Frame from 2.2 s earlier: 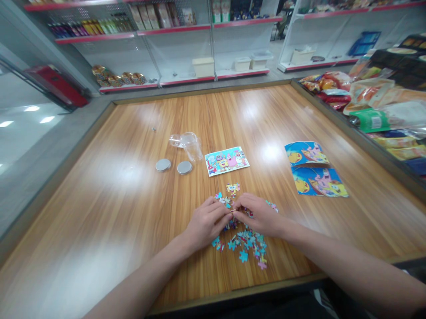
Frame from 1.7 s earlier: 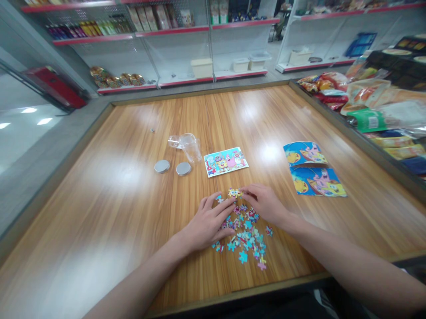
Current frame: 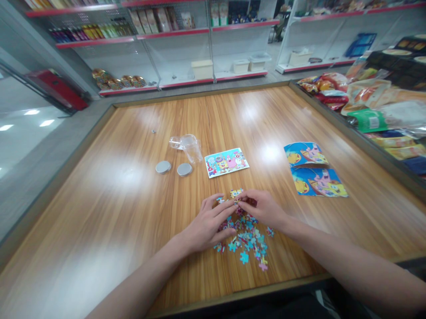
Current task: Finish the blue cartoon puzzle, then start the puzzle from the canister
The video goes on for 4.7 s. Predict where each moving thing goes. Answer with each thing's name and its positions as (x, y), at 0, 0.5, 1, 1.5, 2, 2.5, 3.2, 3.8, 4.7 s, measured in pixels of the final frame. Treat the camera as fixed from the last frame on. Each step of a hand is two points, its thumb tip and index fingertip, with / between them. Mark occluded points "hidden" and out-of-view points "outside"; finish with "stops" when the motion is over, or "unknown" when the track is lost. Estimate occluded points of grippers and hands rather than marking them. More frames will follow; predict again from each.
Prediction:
left hand: (234, 233)/(239, 207) (233, 229)/(237, 207) (232, 230)/(237, 208) (233, 233)/(239, 210) (233, 234)/(239, 212) (233, 234)/(239, 212) (233, 231)/(239, 209) (231, 229)/(237, 209) (225, 218)/(230, 210)

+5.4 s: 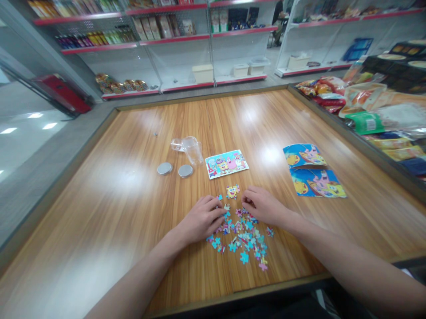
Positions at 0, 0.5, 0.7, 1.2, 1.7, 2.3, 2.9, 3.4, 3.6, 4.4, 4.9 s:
left hand: (224, 218)/(229, 214) (224, 219)/(228, 213) (224, 218)/(228, 214) (224, 218)/(229, 214) (215, 214)/(226, 211) (218, 212)/(221, 210) (225, 229)/(231, 226) (233, 250)/(244, 240) (231, 244)/(238, 236) (234, 263)/(246, 249) (233, 255)/(240, 246)
right hand: (246, 202)/(245, 205) (248, 201)/(244, 204) (248, 206)/(245, 206) (245, 208)/(245, 207) (246, 225)/(242, 208) (245, 231)/(236, 206) (265, 224)/(246, 223) (282, 245)/(252, 245) (283, 245)/(255, 249) (286, 261)/(254, 259) (283, 267)/(260, 269)

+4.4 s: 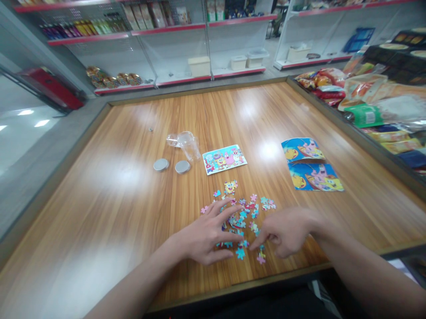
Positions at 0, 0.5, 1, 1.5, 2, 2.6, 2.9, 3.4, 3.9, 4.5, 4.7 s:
yellow and pink puzzle piece: (261, 258) (261, 258) (260, 258) (255, 247) (245, 232) (239, 228) (237, 227) (226, 215) (234, 211) stops
left hand: (232, 257)/(244, 244) (231, 250)/(239, 241) (231, 245)/(240, 234) (232, 248)/(236, 241) (232, 253)/(237, 247) (235, 246)/(240, 237) (235, 244)/(241, 234) (228, 225)/(231, 223) (229, 224)/(234, 209) (230, 221)/(234, 205) (232, 225)/(235, 201)
right hand: (283, 254)/(252, 253) (281, 260)/(258, 262) (278, 259)/(265, 266) (273, 251)/(259, 254) (269, 245)/(248, 243) (265, 229)/(241, 229) (259, 220)/(248, 227) (253, 212)/(239, 213) (253, 201)/(245, 203) (248, 208)/(241, 212) (243, 214)/(237, 215)

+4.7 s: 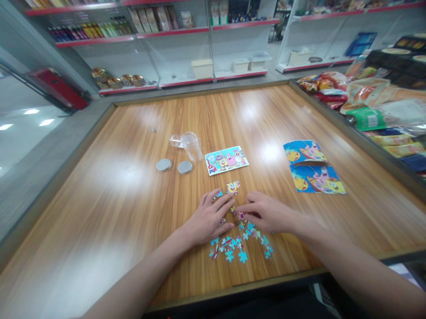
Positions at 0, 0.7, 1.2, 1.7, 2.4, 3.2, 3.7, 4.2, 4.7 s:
assembled yellow SpongeBob puzzle section: (233, 187) (237, 201) (236, 201) (236, 201) (236, 202) (236, 203) (231, 195) (229, 186) (229, 185)
left hand: (233, 226)/(236, 202) (235, 235)/(239, 218) (234, 233)/(239, 217) (234, 234)/(239, 216) (235, 238)/(241, 218) (235, 239)/(241, 221) (230, 225)/(235, 212) (227, 221)/(232, 206) (226, 217)/(230, 202)
right hand: (245, 215)/(238, 215) (245, 204)/(246, 202) (244, 206)/(246, 203) (244, 209)/(247, 204) (244, 207)/(246, 206) (244, 208)/(246, 207) (252, 203)/(244, 203) (249, 202)/(237, 194) (247, 203)/(237, 187)

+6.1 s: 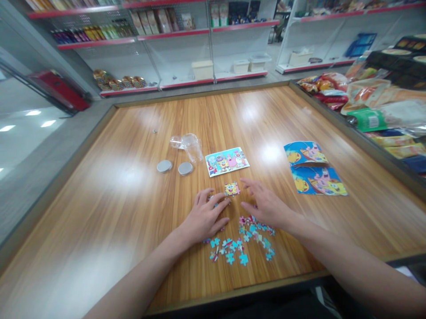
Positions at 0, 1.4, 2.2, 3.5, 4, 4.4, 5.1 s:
pale yellow and white puzzle piece: hidden (227, 203) (229, 203) (236, 205) stops
left hand: (227, 219)/(231, 202) (214, 202)/(217, 193) (223, 215)/(228, 203) (229, 228)/(237, 211) (230, 229)/(238, 209) (229, 228)/(237, 211) (230, 226)/(235, 205)
right hand: (245, 203)/(241, 183) (248, 211)/(239, 196) (240, 222)/(231, 202) (247, 210)/(241, 209) (247, 215)/(236, 211) (247, 208)/(236, 200) (246, 208)/(238, 205)

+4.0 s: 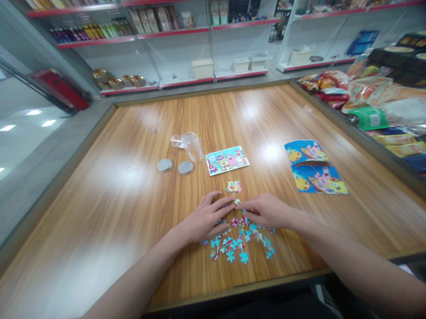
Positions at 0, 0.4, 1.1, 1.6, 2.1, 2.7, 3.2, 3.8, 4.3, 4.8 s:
right hand: (247, 213)/(236, 210) (247, 206)/(236, 198) (246, 207)/(238, 203) (246, 207)/(238, 207) (245, 205)/(239, 199) (245, 205)/(243, 201) (246, 204)/(245, 204) (245, 204)/(245, 204) (245, 204)/(242, 200) (246, 206)/(242, 201)

